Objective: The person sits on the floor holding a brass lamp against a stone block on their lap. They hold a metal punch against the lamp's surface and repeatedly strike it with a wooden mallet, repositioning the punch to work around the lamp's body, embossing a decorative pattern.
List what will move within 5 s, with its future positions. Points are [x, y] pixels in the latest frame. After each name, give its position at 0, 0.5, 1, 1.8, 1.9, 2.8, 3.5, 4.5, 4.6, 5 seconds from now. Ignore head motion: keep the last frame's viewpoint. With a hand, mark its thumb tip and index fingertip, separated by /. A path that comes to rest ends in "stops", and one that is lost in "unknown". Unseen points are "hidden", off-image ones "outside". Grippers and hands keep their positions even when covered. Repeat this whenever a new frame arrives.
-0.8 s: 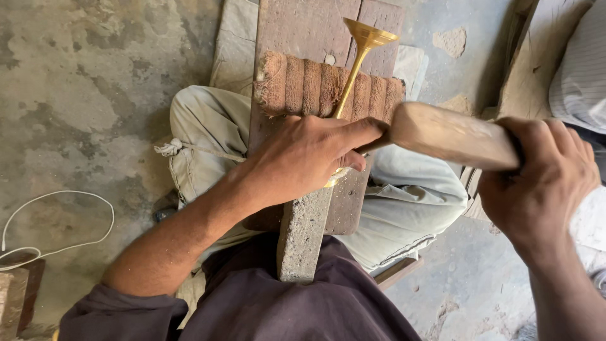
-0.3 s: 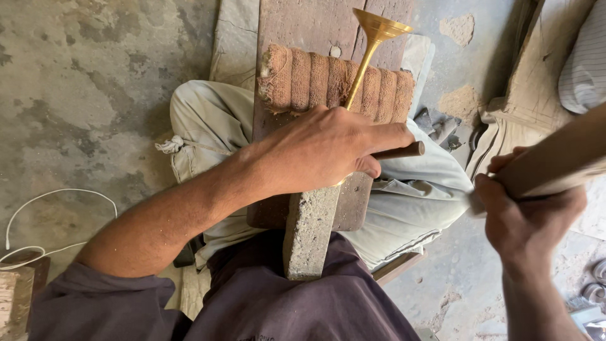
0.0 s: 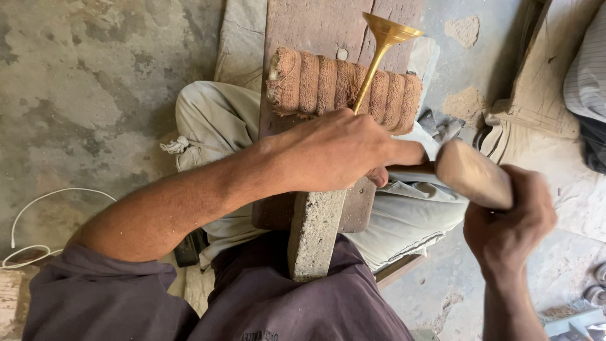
wooden mallet: [476, 176] [542, 200] [479, 196] [506, 205] [550, 219] [553, 219] [503, 191] [357, 90] [395, 83] [470, 58]
metal punch: [409, 169] [409, 178] [405, 182] [397, 186] [395, 187] [383, 185] [368, 176] [279, 129] [289, 119] [309, 108]
left hand: [388, 161]/[423, 152] [388, 173]/[422, 162] [382, 181]/[422, 168] [378, 178]/[415, 176] [372, 173]/[411, 177] [356, 176]/[396, 180] [350, 174]/[379, 168] [301, 149]/[286, 126] [314, 142]/[300, 113] [328, 133]/[317, 109]
right hand: [483, 183]/[498, 173] [481, 207]/[502, 195] [485, 196]/[497, 188] [481, 199]/[496, 190] [493, 201]/[516, 199] [493, 195]/[513, 189] [506, 202]/[521, 186] [342, 152]/[363, 118] [364, 143]/[391, 119] [464, 97]/[490, 42]

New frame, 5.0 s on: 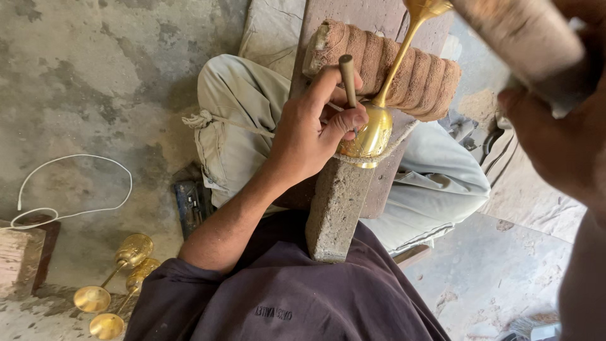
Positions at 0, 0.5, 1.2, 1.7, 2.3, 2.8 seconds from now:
wooden mallet: [526, 43] outside outside [401, 29] [384, 36] [383, 41]
metal punch: [349, 85] [351, 91] [340, 95] [344, 97] [341, 102] [341, 107]
left hand: [366, 112]/[357, 87] [370, 114]/[355, 96] [363, 112]/[345, 103] [366, 114]/[347, 104] [363, 116]/[347, 115] [365, 124]/[351, 122]
right hand: [510, 83]/[552, 26] [531, 14]/outside outside [511, 6]/outside [481, 18]/outside [497, 37]/outside

